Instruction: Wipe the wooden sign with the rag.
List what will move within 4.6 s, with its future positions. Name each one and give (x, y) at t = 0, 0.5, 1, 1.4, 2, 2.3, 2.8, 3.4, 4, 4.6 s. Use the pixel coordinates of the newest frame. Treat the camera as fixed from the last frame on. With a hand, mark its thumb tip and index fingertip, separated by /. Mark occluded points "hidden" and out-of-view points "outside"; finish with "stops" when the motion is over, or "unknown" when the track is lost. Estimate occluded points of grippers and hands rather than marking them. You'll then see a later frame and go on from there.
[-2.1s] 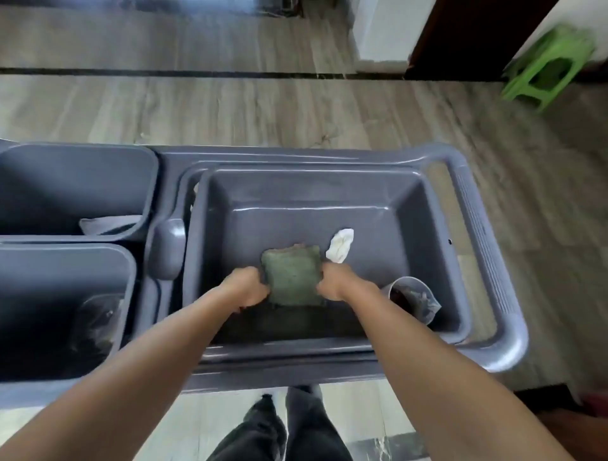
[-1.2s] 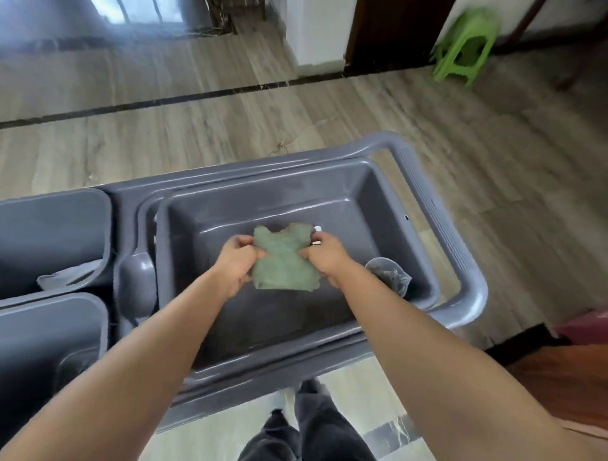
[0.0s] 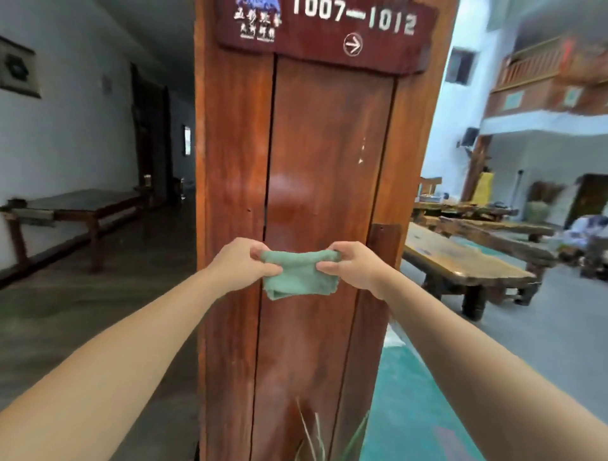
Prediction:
green rag: (300, 273) (335, 143) (327, 60) (306, 54) (367, 46) (371, 54) (378, 53) (413, 23) (341, 35) (319, 47)
left hand: (280, 270)/(278, 266) (314, 131)/(310, 133) (316, 27)/(313, 19) (298, 19)/(297, 13) (356, 40)/(344, 44) (365, 44)/(352, 45) (325, 26)/(308, 10) (295, 1)/outside outside (277, 10)/outside
right hand: (317, 266)/(322, 266) (358, 133)/(359, 135) (348, 67)/(350, 68) (322, 65)/(327, 59) (389, 40)/(394, 11) (380, 68)/(379, 48) (352, 68)/(365, 33) (386, 22)/outside (311, 57)/(326, 13) (295, 85)/(300, 39)

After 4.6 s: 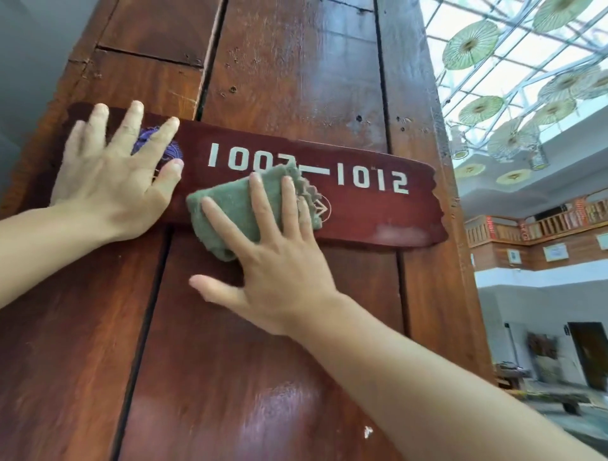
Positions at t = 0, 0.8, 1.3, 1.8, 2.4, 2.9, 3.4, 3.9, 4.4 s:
green rag: (249, 207) (367, 199) (384, 200) (373, 172) (398, 195) (223, 155) (214, 188) (261, 141) (62, 166)
left hand: (176, 161)/(168, 121) (175, 160)/(166, 120) (177, 157)/(162, 123) (175, 161)/(163, 123) (132, 166)/(140, 127) (120, 155)/(122, 112) (73, 174)/(73, 134) (87, 254)/(24, 195) (81, 253)/(24, 208)
right hand: (195, 276)/(211, 197) (334, 197)/(351, 186) (363, 217)/(375, 159) (336, 166)/(376, 144) (382, 206)/(397, 164) (174, 177)/(217, 125) (226, 206)/(215, 171) (224, 145)/(266, 113) (59, 190)/(55, 139)

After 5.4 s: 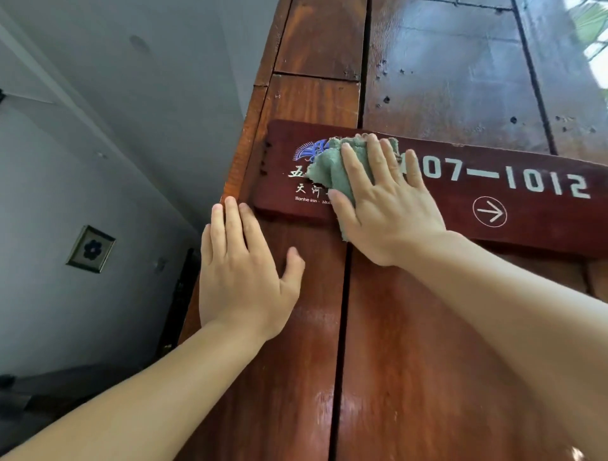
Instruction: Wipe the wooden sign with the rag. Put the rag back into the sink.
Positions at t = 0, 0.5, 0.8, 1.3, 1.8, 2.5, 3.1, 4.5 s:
green rag: (347, 173) (409, 183) (498, 184) (579, 170) (416, 165) outside outside hidden
left hand: (290, 246)/(240, 203) (310, 248)/(247, 221) (318, 245)/(254, 232) (322, 250)/(261, 237) (320, 248)/(261, 236) (323, 253)/(256, 238) (342, 277)/(277, 243) unknown
right hand: (335, 188)/(351, 141) (390, 198)/(413, 152) (490, 195)/(503, 153) (557, 166)/(595, 150) (406, 183)/(413, 137) outside outside/(565, 345) unknown

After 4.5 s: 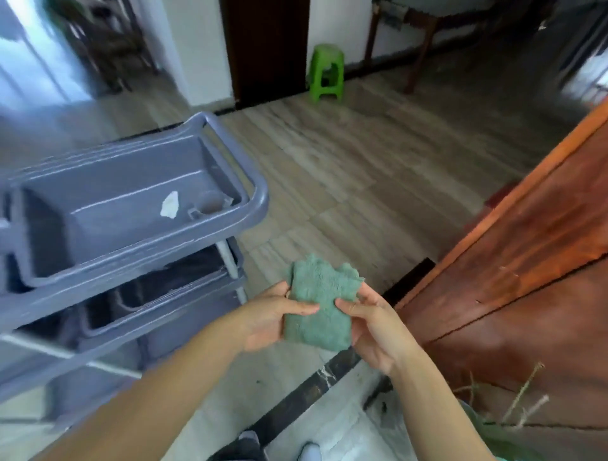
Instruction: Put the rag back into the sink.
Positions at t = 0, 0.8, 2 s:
green rag: (321, 304) (118, 250) (117, 233)
left hand: (320, 312)/(320, 289) (94, 255)/(105, 242) (93, 236)/(95, 231)
right hand: (333, 306)/(326, 283) (142, 239)/(135, 229) (137, 225)/(135, 225)

